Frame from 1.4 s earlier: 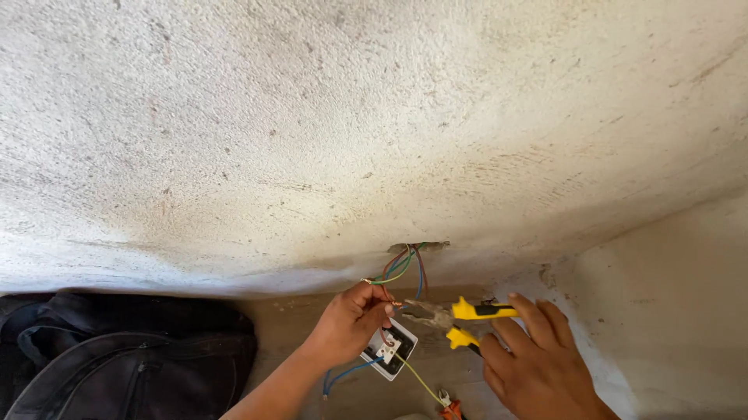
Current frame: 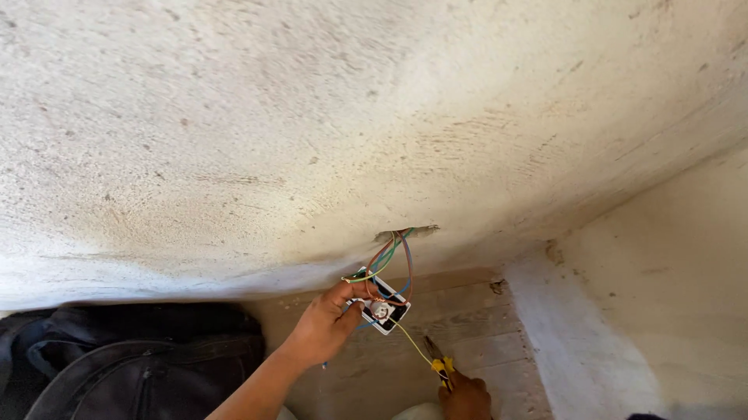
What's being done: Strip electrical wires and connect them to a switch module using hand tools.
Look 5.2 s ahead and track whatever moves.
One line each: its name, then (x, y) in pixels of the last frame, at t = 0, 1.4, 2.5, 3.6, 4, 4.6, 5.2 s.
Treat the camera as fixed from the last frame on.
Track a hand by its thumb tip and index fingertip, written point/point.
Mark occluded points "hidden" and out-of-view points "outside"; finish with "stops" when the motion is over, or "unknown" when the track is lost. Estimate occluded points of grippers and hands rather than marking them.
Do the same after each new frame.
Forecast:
yellow-handled pliers: (441, 364) hidden (429, 374) stops
white and black switch module: (379, 304) (381, 369) (374, 400) (364, 354) (363, 348) (362, 339) (348, 340)
left hand: (355, 310)/(375, 292) (320, 339)/(337, 327) (355, 331)/(363, 348) (363, 319)/(377, 312) (391, 318)/(391, 301) (344, 286)/(346, 282) (356, 299)/(355, 291)
right hand: (444, 389)/(450, 373) (392, 363)/(408, 319) (397, 295)/(393, 292) (408, 309)/(404, 300) (410, 312)/(406, 306) (408, 296)/(412, 296) (403, 290)/(400, 285)

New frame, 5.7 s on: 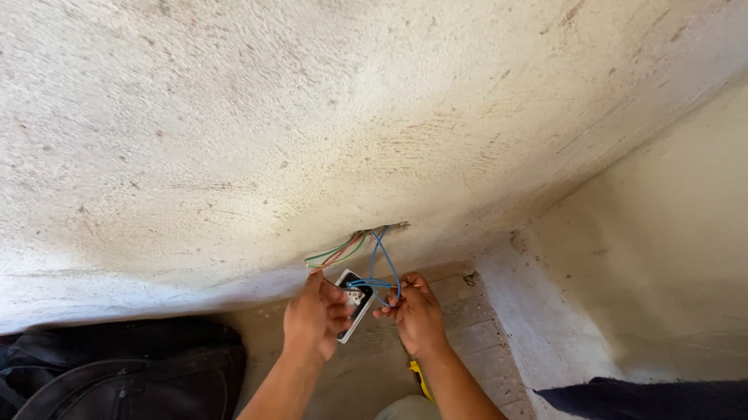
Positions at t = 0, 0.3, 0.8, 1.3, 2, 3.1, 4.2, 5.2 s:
white and black switch module: (353, 303) (324, 296) (318, 312) (316, 309) (314, 311) (303, 315) (298, 314) (297, 311)
left hand: (313, 271)/(335, 294) (381, 309)/(384, 273) (378, 308)/(384, 297) (377, 307)/(381, 302) (372, 311)/(375, 304) (365, 306)/(368, 302) (365, 307)/(367, 308) (366, 297)/(362, 294)
right hand: (403, 284)/(402, 283) (399, 286)/(398, 280) (401, 290)/(398, 288) (398, 300)/(402, 309) (391, 307)/(393, 314) (389, 312)/(390, 312) (382, 318)/(378, 307) (381, 298)/(375, 283)

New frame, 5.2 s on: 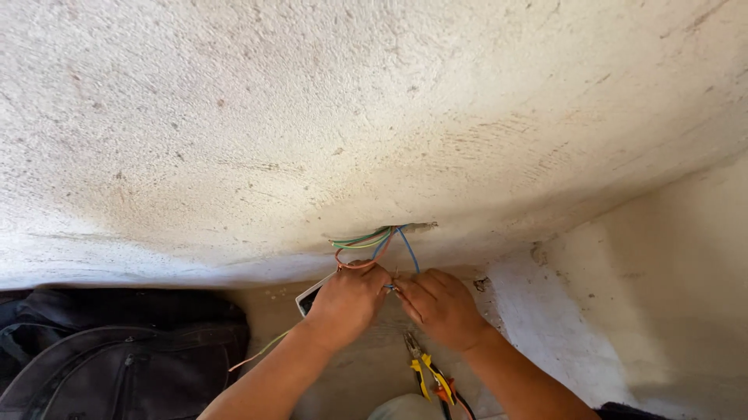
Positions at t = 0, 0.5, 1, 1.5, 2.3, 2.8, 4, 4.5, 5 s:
right hand: (400, 295)/(396, 280) (398, 298)/(398, 295) (401, 297)/(400, 289) (393, 303)/(392, 297) (401, 295)/(408, 288) (397, 298)/(396, 290) (392, 290)/(395, 295) (392, 280)/(397, 286) (394, 299)/(397, 279)

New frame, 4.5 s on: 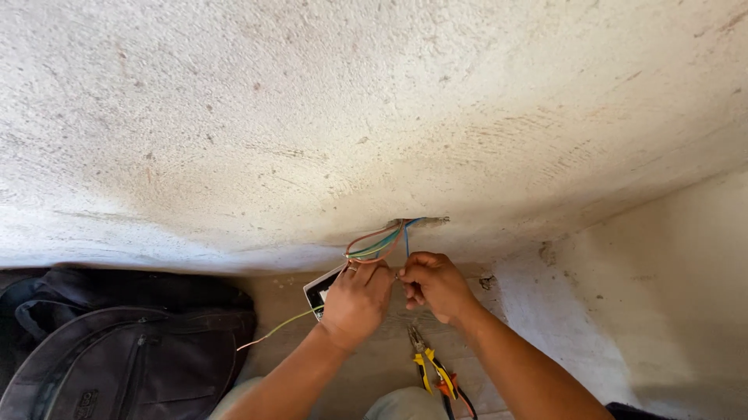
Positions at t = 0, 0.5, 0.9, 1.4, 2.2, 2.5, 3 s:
right hand: (402, 273)/(407, 279) (404, 291)/(407, 272) (401, 284)/(399, 277) (410, 282)/(400, 288) (404, 284)/(403, 277) (404, 272)/(413, 290) (429, 357)/(438, 348)

